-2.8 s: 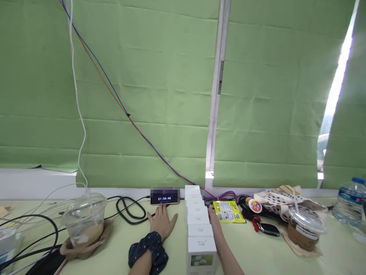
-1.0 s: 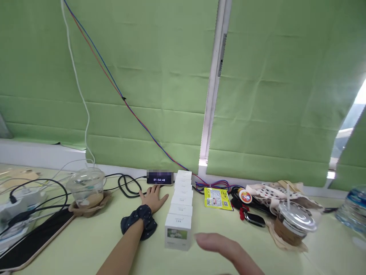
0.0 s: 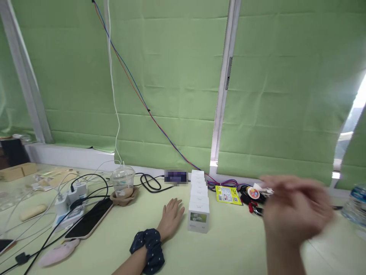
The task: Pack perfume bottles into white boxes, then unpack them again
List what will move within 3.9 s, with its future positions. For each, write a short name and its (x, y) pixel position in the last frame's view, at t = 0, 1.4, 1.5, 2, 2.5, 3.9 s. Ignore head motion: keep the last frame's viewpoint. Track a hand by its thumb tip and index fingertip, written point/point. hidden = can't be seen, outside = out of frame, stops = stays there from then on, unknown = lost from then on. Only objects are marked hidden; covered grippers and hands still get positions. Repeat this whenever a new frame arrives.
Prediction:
white box with green flower picture: (198, 215) (199, 217) (199, 219) (199, 239) (192, 251) (189, 245)
left hand: (182, 208)/(182, 201) (189, 231)/(189, 215) (189, 232)/(190, 219) (198, 269)/(198, 237) outside/(190, 239) (179, 265)/(182, 228)
right hand: (270, 183)/(271, 182) (210, 228)/(205, 221) (209, 228)/(204, 223) (199, 234)/(195, 233) (201, 235)/(202, 231) (207, 240)/(212, 240)

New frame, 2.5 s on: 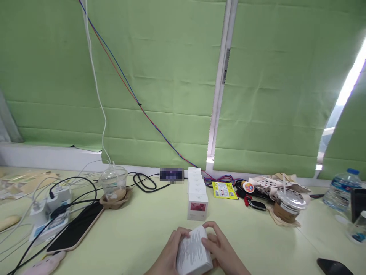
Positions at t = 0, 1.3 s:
left hand: outside/(191, 240) (182, 270)/(182, 229)
right hand: (203, 236)/(203, 230) (208, 240)/(213, 238)

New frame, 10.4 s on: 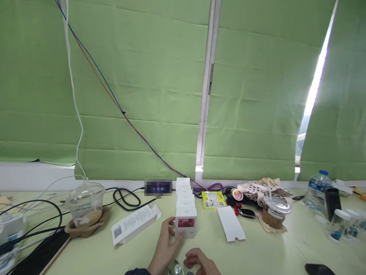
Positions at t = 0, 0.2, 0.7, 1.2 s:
white box with red flower picture: (186, 223) (186, 223) (190, 224) (196, 237)
left hand: (181, 231)/(175, 219) (181, 229)/(177, 221) (175, 223)/(181, 224) (184, 233)/(194, 236)

